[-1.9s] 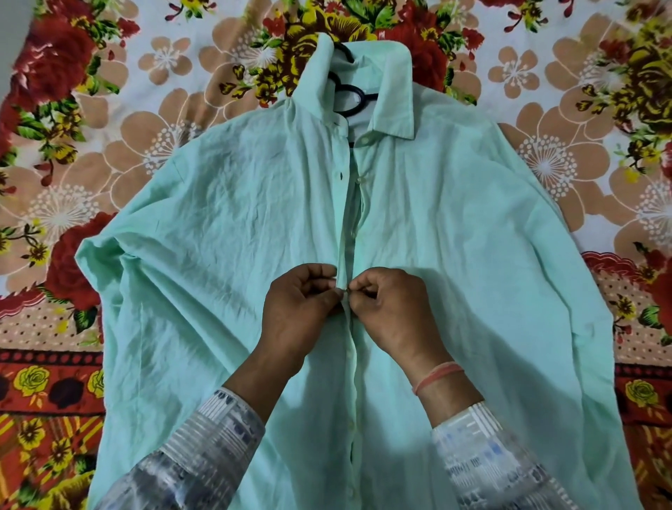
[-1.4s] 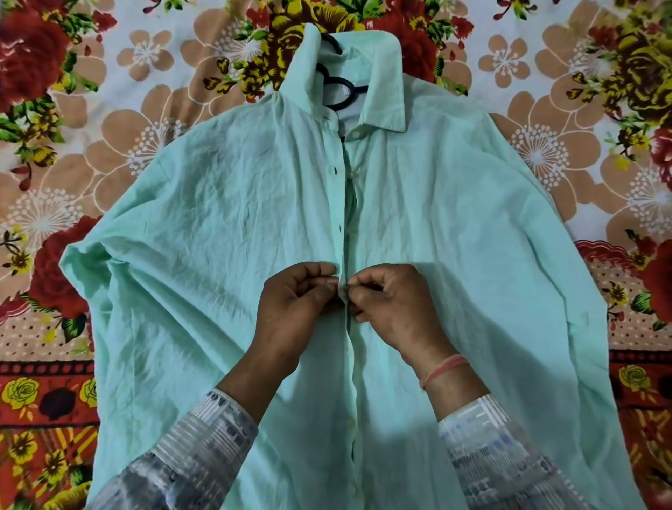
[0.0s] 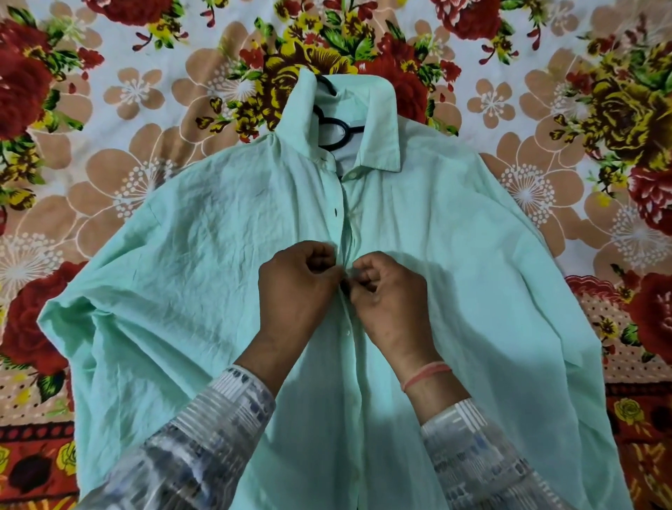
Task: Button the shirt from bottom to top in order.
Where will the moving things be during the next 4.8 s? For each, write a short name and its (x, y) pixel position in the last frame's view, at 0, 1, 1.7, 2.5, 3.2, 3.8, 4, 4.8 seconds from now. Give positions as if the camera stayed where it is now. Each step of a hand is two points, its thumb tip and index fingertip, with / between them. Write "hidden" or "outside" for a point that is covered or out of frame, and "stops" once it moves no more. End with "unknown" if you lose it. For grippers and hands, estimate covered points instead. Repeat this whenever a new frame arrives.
mint green button-up shirt: (349, 342) (344, 337) (346, 336) (344, 328) (346, 329) (346, 328) (345, 328) (347, 318)
left hand: (337, 267)/(334, 252) (338, 278)/(332, 257) (327, 245)/(321, 233) (317, 215)/(318, 206) (321, 215)/(323, 207) (331, 221)/(325, 208) (334, 216)/(329, 206) (327, 153)/(325, 147)
right hand: (351, 278)/(349, 275) (346, 264)/(341, 273) (355, 242)/(345, 241) (341, 213)/(339, 198) (340, 210)/(335, 207) (336, 205)/(337, 200) (338, 206)/(347, 189) (342, 167)/(341, 170)

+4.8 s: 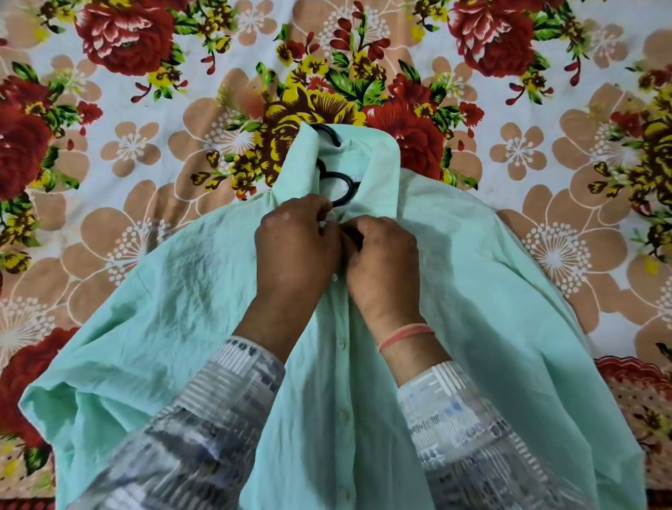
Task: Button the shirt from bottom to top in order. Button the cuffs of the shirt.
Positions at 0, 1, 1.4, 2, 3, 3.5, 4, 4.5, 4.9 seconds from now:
mint green button-up shirt: (343, 405) (346, 404) (345, 406) (346, 406) (346, 404) (334, 437) (334, 437) outside outside
left hand: (326, 218)/(325, 209) (317, 241)/(309, 231) (323, 244)/(315, 236) (330, 251)/(312, 235) (331, 249)/(319, 235) (377, 313)/(376, 302) outside outside outside
right hand: (344, 230)/(344, 231) (341, 225)/(340, 224) (338, 232)/(335, 230) (335, 234)/(328, 231) (366, 225)/(359, 222) (418, 301)/(425, 278) outside outside outside

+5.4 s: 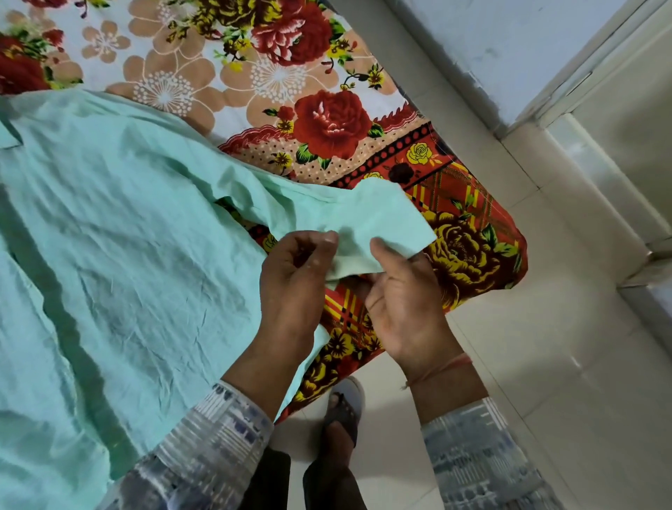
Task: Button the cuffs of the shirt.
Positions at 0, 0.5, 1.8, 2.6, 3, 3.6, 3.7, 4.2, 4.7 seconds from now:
mint green button-up shirt: (89, 321) (92, 319) (80, 324) (52, 337) (52, 335) (60, 330) (59, 332) (67, 335) (42, 355)
left hand: (333, 232)/(333, 243) (330, 207)/(329, 199) (293, 291)/(303, 267) (279, 284)/(287, 260) (289, 293)/(296, 267) (303, 296)/(292, 248) (296, 294)/(290, 255) (304, 317)/(331, 313) (304, 332)/(301, 331)
right hand: (370, 243)/(362, 222) (346, 288)/(365, 209) (350, 295)/(331, 277) (315, 293)/(292, 273) (315, 297)/(306, 280) (306, 267)/(308, 259) (307, 273)/(314, 268) (376, 295)/(370, 253) (383, 312)/(379, 265)

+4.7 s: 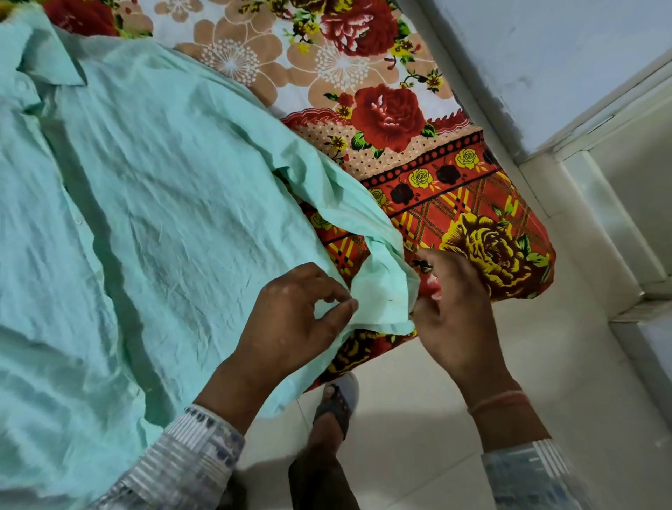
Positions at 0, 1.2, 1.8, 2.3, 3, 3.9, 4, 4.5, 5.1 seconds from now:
mint green button-up shirt: (110, 284) outside outside outside outside outside outside outside (1, 331)
left hand: (352, 302)/(347, 302) outside outside outside outside outside outside outside outside
right hand: (422, 297)/(423, 252) outside outside outside outside outside outside outside outside

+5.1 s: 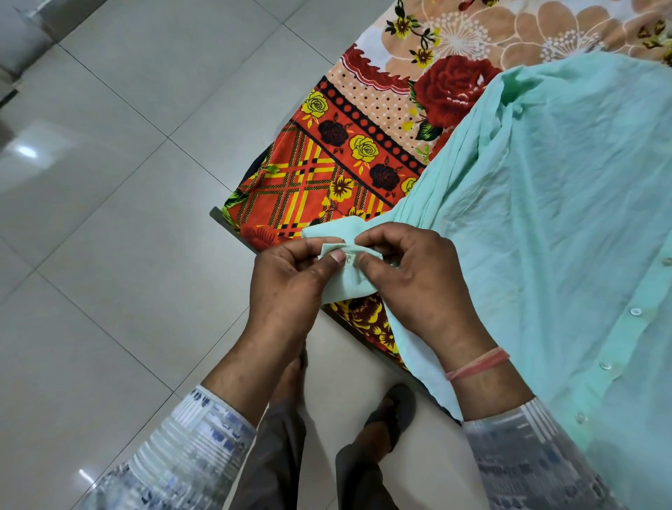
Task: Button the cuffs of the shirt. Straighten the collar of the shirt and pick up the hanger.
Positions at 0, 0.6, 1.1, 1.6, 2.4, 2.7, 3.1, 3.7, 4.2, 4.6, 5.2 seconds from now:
mint green button-up shirt: (596, 292) (599, 291) (599, 292) (602, 294) (600, 313) (600, 313) (608, 276) (601, 260) (579, 271) (580, 268) outside
left hand: (338, 256)/(344, 245) (333, 257)/(343, 240) (335, 246)/(344, 242) (281, 203)/(270, 198) (551, 97)/(552, 88) outside outside outside outside outside outside
right hand: (361, 253)/(360, 240) (358, 255)/(364, 244) (348, 263)/(358, 249) (372, 218)/(371, 199) (609, 135)/(617, 115) outside outside outside outside outside outside

